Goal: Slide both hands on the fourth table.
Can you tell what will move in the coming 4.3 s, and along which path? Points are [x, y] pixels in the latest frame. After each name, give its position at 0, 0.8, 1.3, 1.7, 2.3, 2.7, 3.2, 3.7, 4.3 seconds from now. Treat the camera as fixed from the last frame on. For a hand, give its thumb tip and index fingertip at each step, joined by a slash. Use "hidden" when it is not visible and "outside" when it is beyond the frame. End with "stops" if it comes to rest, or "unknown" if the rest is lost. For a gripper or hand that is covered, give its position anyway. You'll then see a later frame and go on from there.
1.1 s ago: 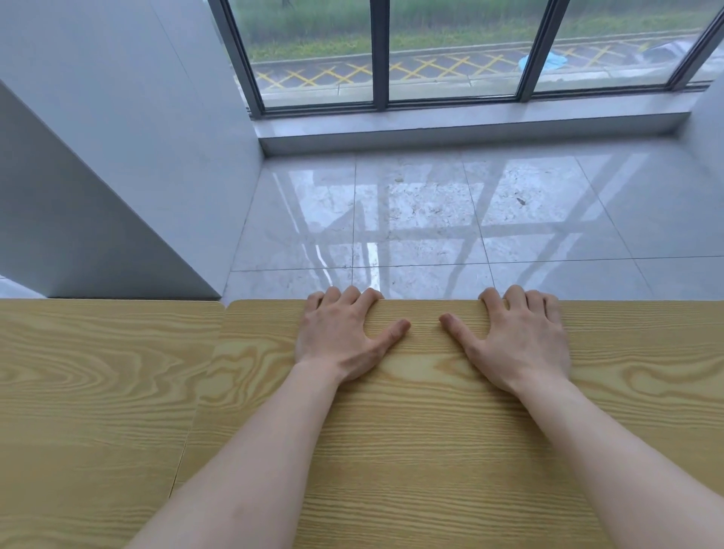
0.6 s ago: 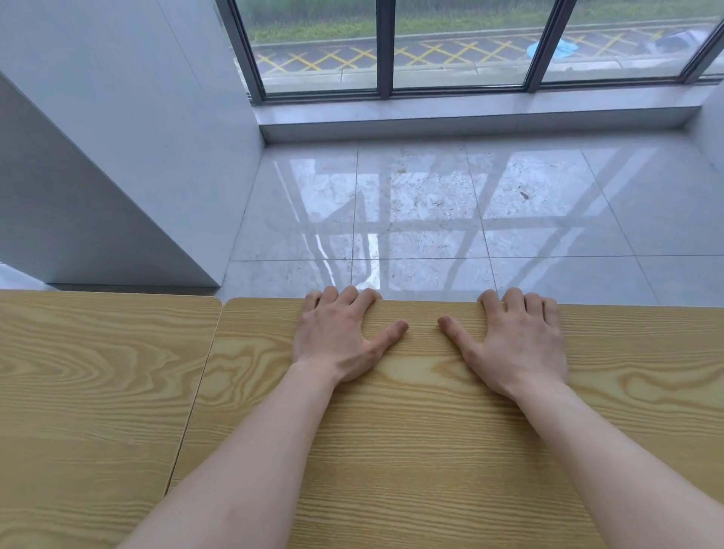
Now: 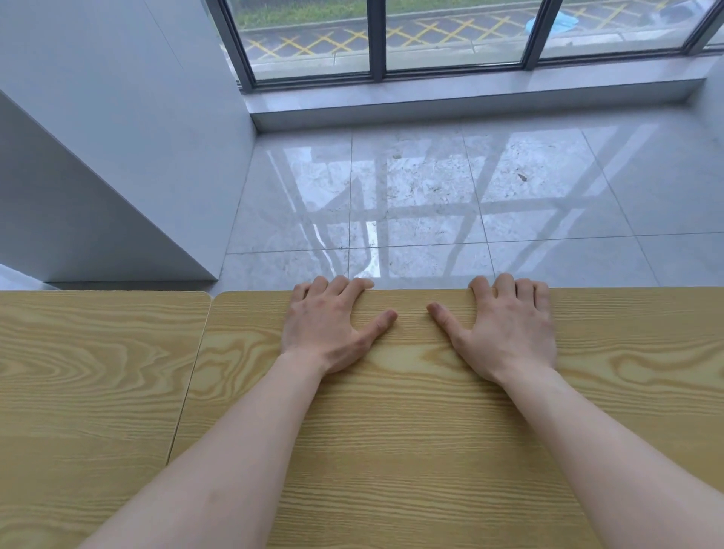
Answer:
light wooden table: [560, 464] [560, 464] [560, 464] [612, 496] [613, 468] [602, 442] [621, 470] stops
left hand: [392, 312]/[371, 285] [309, 512]/[279, 409] outside outside outside outside outside [134, 540]/[148, 418] [278, 293]/[276, 255]
right hand: [434, 304]/[478, 297] [388, 511]/[434, 403] outside outside outside outside outside outside/[304, 435] [275, 290]/[322, 261]

